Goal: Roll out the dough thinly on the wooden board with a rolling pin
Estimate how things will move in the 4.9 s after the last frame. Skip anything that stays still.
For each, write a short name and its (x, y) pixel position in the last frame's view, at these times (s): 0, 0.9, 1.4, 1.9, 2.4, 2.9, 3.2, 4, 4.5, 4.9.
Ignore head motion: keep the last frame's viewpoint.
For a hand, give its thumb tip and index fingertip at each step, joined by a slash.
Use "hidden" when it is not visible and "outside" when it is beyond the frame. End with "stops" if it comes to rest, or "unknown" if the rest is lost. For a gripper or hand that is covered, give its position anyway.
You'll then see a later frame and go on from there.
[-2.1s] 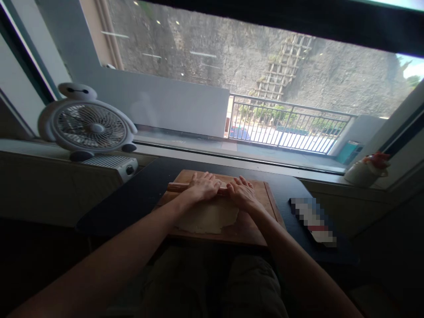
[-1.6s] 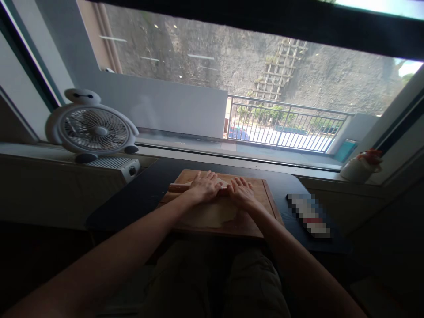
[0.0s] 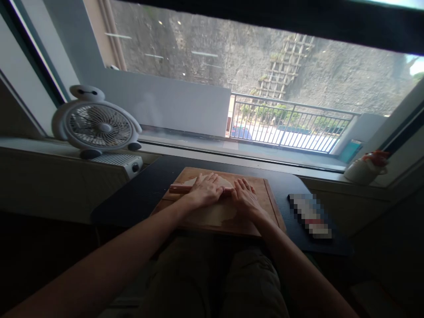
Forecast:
wooden rolling pin: (211, 192) (219, 194) (211, 185) (212, 186) (212, 182) (212, 190) (213, 187) (213, 194) (210, 182) (214, 191)
left hand: (223, 188)/(221, 180) (222, 181)/(221, 179) (204, 171)/(201, 173) (214, 183)/(212, 176) (216, 173)/(212, 169) (215, 193)/(211, 182) (220, 180)/(213, 175) (222, 191)/(218, 179) (219, 168)/(214, 163) (224, 187)/(220, 177)
right hand: (234, 190)/(235, 183) (249, 201)/(242, 194) (240, 190)/(235, 186) (227, 185)/(229, 180) (227, 175)/(228, 175) (229, 197)/(232, 187) (230, 189)/(232, 182) (231, 201)/(237, 188) (228, 168)/(230, 169) (235, 194)/(239, 184)

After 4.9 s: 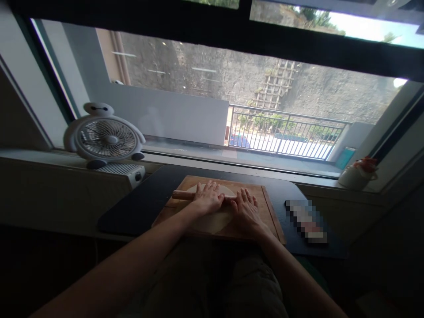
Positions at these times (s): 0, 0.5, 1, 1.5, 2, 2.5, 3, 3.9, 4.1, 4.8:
wooden rolling pin: (214, 199) (209, 188) (211, 194) (212, 193) (210, 190) (213, 199) (213, 191) (209, 191) (210, 193) (214, 199)
left hand: (223, 194)/(220, 185) (218, 174)/(212, 171) (222, 184)/(217, 179) (224, 187)/(218, 181) (220, 180)/(215, 175) (220, 194)/(217, 189) (222, 180)/(217, 175) (220, 180)/(216, 177) (219, 182)/(215, 177) (222, 194)/(220, 187)
right hand: (234, 201)/(238, 191) (225, 174)/(227, 174) (230, 188)/(231, 187) (231, 190)/(231, 190) (227, 180)/(228, 182) (229, 198)/(230, 199) (232, 179)/(234, 176) (229, 179)/(229, 181) unknown

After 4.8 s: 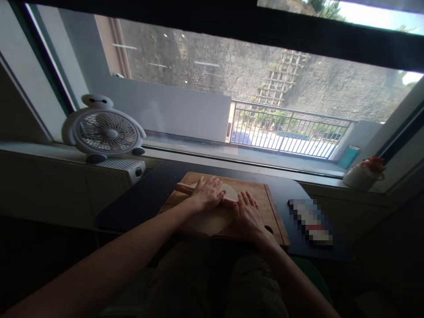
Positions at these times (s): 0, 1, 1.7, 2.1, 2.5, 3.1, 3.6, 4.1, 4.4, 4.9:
wooden rolling pin: (216, 197) (226, 192) (206, 193) (211, 189) (208, 197) (211, 186) (213, 192) (211, 185) (212, 188) (209, 187)
left hand: (225, 193)/(222, 184) (222, 182)/(222, 179) (199, 181)/(195, 182) (213, 178)/(210, 182) (225, 194)/(221, 190) (222, 174)/(219, 175) (225, 185)/(221, 183) (220, 168)/(215, 168) (224, 181)/(221, 176) (221, 170)/(217, 168)
right hand: (236, 206)/(238, 195) (237, 197)/(238, 195) (231, 195)/(230, 191) (228, 190)/(227, 185) (240, 194)/(237, 192) (231, 172)/(232, 170) (233, 186)/(236, 181) (228, 166)/(232, 164) (231, 179)/(235, 175) (227, 167)/(231, 165)

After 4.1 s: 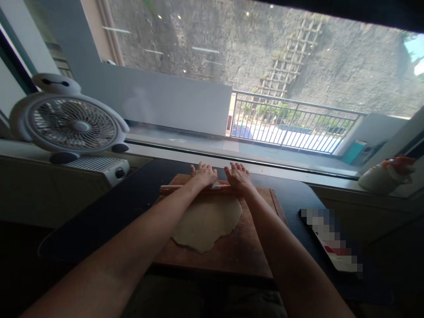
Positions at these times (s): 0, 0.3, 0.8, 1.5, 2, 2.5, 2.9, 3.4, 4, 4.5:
wooden rolling pin: (205, 190) (206, 196) (202, 193) (200, 203) (198, 198) (198, 208) (196, 205) (197, 207) (200, 206) (188, 204)
left hand: (216, 170)/(211, 168) (221, 186)/(217, 179) (217, 173)/(212, 169) (223, 186)/(220, 179) (218, 175)/(214, 168) (229, 196)/(227, 189) (224, 187)/(222, 183) (225, 189)/(223, 184) (227, 196)/(220, 189) (209, 197)/(209, 197)
right hand: (226, 168)/(231, 164) (230, 185)/(235, 179) (225, 169)/(229, 165) (231, 183)/(233, 176) (224, 170)/(225, 165) (236, 193)/(235, 188) (229, 180)/(228, 176) (230, 182)/(229, 179) (231, 175)/(230, 173) (222, 178)/(220, 178)

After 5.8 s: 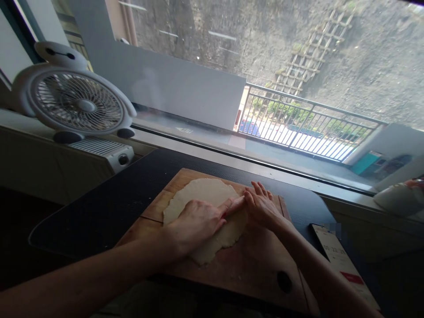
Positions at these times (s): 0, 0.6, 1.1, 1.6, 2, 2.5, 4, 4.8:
wooden rolling pin: (212, 217) (198, 210) (196, 193) (195, 190) (199, 193) (215, 204) (215, 222) (215, 218)
right hand: (247, 192)/(245, 186) (234, 204)/(232, 193) (229, 190)/(227, 186) (231, 180)/(229, 180) (236, 197)/(235, 190) (257, 195)/(253, 190) (253, 231)/(253, 216) (252, 231)/(254, 215)

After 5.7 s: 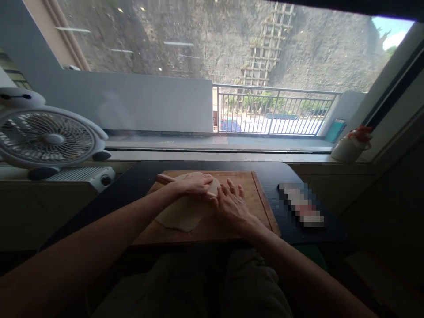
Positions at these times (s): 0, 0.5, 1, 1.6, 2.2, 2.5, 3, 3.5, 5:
wooden rolling pin: (197, 189) (198, 195) (199, 195) (201, 194) (197, 193) (199, 193) (208, 180) (205, 183) (199, 191)
flat sheet of dough: (188, 203) (186, 204) (190, 209) (194, 214) (193, 211) stops
right hand: (215, 199)/(216, 190) (221, 199)/(219, 197) (233, 201)/(230, 195) (233, 198)/(230, 195) (225, 199)/(221, 196) (225, 198)/(221, 196) (225, 189)/(227, 189) (222, 178)/(226, 178) (219, 183)/(222, 179)

